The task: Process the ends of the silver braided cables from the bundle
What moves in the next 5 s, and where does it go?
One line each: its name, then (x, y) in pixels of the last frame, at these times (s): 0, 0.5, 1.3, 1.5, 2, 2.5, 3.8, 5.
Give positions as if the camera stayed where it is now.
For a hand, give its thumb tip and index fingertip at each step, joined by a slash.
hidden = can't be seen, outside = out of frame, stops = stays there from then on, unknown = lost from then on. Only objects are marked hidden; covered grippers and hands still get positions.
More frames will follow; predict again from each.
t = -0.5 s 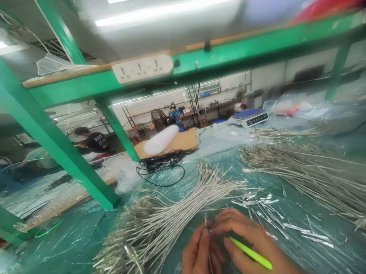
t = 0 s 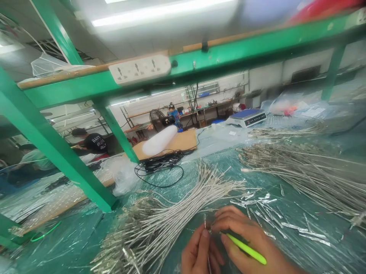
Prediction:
neon green handled pick tool: (243, 247) (242, 257) (244, 248) (247, 251) (242, 229) (246, 252) (242, 257) (243, 248)
right hand: (227, 237)/(214, 237) (225, 240)/(211, 237) (226, 237)/(215, 244) (225, 239)/(216, 244) (227, 223)/(218, 223) (226, 240)/(220, 253) (223, 246)/(213, 252) (226, 237)/(216, 245)

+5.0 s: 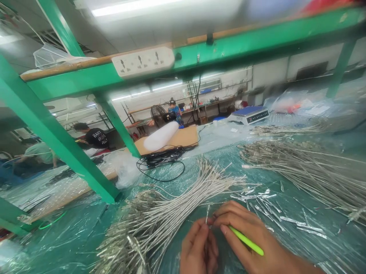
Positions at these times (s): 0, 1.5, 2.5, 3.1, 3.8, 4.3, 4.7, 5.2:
neon green handled pick tool: (242, 237) (242, 239) (245, 243) (245, 242) (246, 243) (244, 242) (247, 243) (244, 249)
left hand: (207, 221)/(214, 223) (205, 220)/(211, 222) (204, 220)/(211, 222) (206, 220)/(213, 224) (206, 221)/(213, 224) (211, 222)/(216, 227) (207, 220)/(213, 224) (210, 223)/(214, 233)
right hand: (226, 228)/(217, 234) (226, 230)/(212, 227) (227, 234)/(216, 237) (227, 233)/(215, 238) (228, 233)/(217, 239) (226, 233)/(216, 240) (228, 233)/(218, 241) (225, 239)/(213, 242)

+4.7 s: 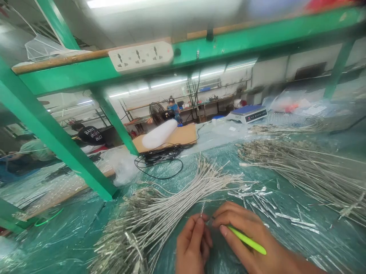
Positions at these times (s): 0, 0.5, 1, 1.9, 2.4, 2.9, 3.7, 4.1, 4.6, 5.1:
neon green handled pick tool: (243, 238) (240, 244) (238, 244) (246, 236) (244, 229) (239, 234) (243, 239) (243, 224) (242, 225) (244, 239)
left hand: (204, 216)/(210, 220) (207, 219)/(211, 229) (206, 218)/(210, 227) (205, 217)/(211, 223) (207, 218)/(213, 224) (207, 218)/(213, 227) (203, 216)/(209, 221) (205, 218)/(212, 224) (206, 217)/(212, 223) (203, 217)/(209, 222)
right hand: (224, 229)/(215, 237) (221, 234)/(209, 237) (221, 234)/(207, 231) (228, 224)/(217, 228) (228, 222)/(216, 224) (223, 226)/(210, 224) (226, 229)/(214, 232) (227, 217)/(215, 215) (227, 218)/(215, 216) (226, 227)/(214, 229)

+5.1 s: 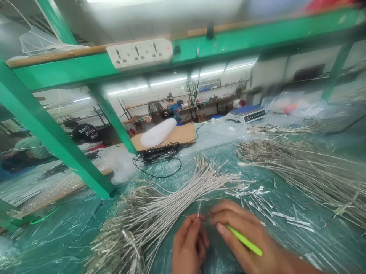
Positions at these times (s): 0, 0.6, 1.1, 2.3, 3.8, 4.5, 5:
neon green handled pick tool: (240, 237) (238, 239) (238, 237) (239, 245) (237, 232) (239, 236) (236, 224)
right hand: (223, 225)/(211, 228) (221, 231)/(212, 240) (221, 231)/(213, 243) (220, 236)/(208, 241) (222, 224)/(210, 225) (220, 229)/(210, 236) (220, 214)/(217, 226)

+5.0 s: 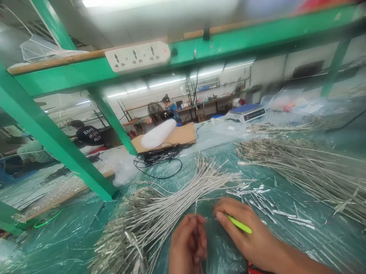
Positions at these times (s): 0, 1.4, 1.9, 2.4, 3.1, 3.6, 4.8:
neon green handled pick tool: (237, 223) (243, 238) (243, 239) (244, 242) (246, 239) stops
left hand: (196, 215)/(205, 222) (203, 215)/(210, 220) stops
right hand: (221, 214)/(218, 226) (223, 230)/(214, 240) (222, 231)/(213, 242) (222, 235)/(214, 246) (224, 228)/(217, 244) (223, 232)/(214, 243) (224, 228)/(214, 240)

